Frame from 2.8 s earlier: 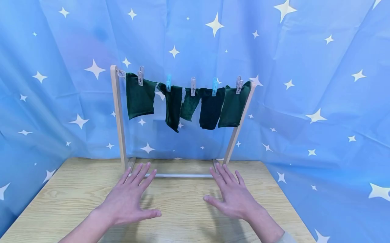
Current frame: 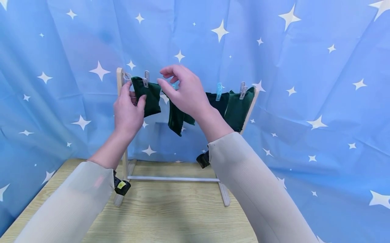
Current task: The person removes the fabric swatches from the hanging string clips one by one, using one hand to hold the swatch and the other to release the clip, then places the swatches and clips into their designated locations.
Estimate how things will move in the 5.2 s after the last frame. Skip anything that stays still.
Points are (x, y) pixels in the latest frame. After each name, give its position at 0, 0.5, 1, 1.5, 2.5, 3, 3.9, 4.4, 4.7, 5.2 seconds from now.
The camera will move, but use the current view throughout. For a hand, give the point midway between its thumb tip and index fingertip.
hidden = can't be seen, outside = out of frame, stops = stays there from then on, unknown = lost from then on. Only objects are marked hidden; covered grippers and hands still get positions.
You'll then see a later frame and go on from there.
wide green fabric swatch: (147, 98) (148, 101) (147, 103) (146, 103) (147, 102) (146, 102) (142, 115) (138, 124) (137, 130) (133, 139)
translucent gray clothespin: (146, 79) (146, 79) (146, 80) (147, 81) (151, 77) (160, 69) (193, 87) (206, 105) (216, 118) (228, 135)
left hand: (143, 88) (145, 92) (146, 93) (145, 94) (147, 90) (147, 90) (146, 100) (141, 110) (141, 116) (138, 126)
right hand: (164, 77) (158, 72) (150, 74) (151, 74) (160, 71) (169, 64) (203, 83) (217, 102) (227, 115) (239, 133)

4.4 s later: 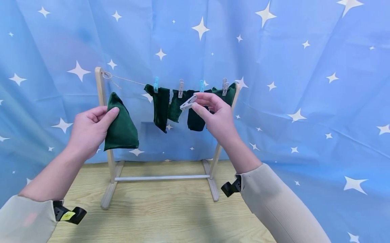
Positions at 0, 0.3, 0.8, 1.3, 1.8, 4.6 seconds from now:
wide green fabric swatch: (120, 124) (119, 130) (116, 140) (107, 158) (94, 175) (67, 194)
translucent gray clothespin: (188, 103) (199, 115) (212, 131) (223, 149) (229, 166) (231, 178)
left hand: (123, 109) (123, 116) (121, 126) (114, 143) (101, 158) (71, 184)
right hand: (199, 99) (209, 111) (222, 129) (232, 151) (238, 168) (239, 181)

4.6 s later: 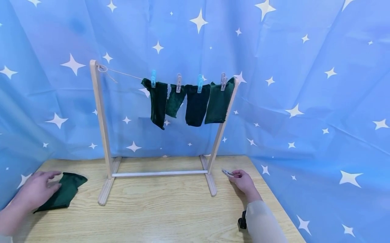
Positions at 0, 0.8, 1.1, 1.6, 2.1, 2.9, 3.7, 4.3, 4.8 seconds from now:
wide green fabric swatch: (63, 191) (66, 185) (65, 184) (59, 184) (60, 185) (62, 184) (63, 184) (60, 186) (38, 184)
left hand: (67, 181) (72, 187) (69, 184) (62, 192) (61, 190) (65, 189) (66, 189) (66, 189) (70, 174)
right hand: (236, 176) (237, 177) (237, 177) (237, 177) (237, 177) (237, 176) (239, 174) (240, 173) (243, 167)

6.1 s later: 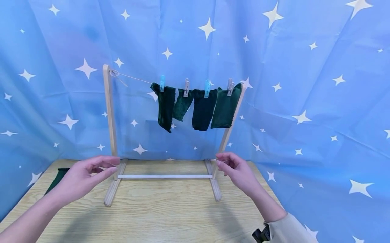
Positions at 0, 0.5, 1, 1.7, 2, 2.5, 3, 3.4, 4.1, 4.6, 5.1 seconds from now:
narrow dark green fabric swatch: (166, 107) (166, 107) (166, 107) (166, 107) (165, 108) (161, 107) (159, 110) (159, 112) (159, 112) (158, 114) (158, 116)
left hand: (122, 165) (136, 158) (154, 129) (165, 101) (164, 98) (160, 100) (158, 101) (159, 104) (160, 104) stops
right hand: (221, 161) (210, 154) (204, 140) (201, 131) (201, 126) (187, 100) (169, 81) (167, 82) (163, 85) (167, 85) (174, 82)

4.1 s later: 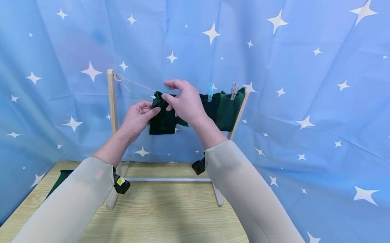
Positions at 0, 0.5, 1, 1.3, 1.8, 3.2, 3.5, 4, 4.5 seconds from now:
narrow dark green fabric swatch: (163, 115) (161, 117) (162, 119) (156, 129) (150, 143) (126, 175) (123, 178) (123, 181) (120, 185)
blue clothespin: (165, 91) (168, 92) (171, 89) (179, 92) (199, 121) (248, 177) (251, 183) (252, 185) (248, 182)
left hand: (164, 107) (164, 107) (165, 110) (161, 115) (153, 127) (128, 158) (126, 162) (125, 166) (123, 169)
right hand: (168, 89) (171, 89) (179, 86) (186, 91) (208, 119) (256, 176) (259, 182) (261, 186) (257, 184)

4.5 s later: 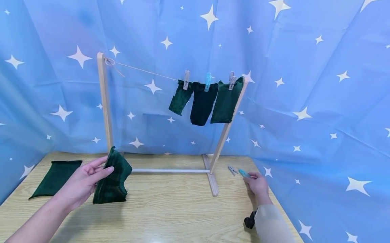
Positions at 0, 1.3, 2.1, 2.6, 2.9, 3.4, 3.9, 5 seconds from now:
narrow dark green fabric swatch: (112, 178) (94, 175) (89, 183) (88, 186) (87, 187) stops
left hand: (116, 162) (97, 161) (91, 175) (89, 176) unknown

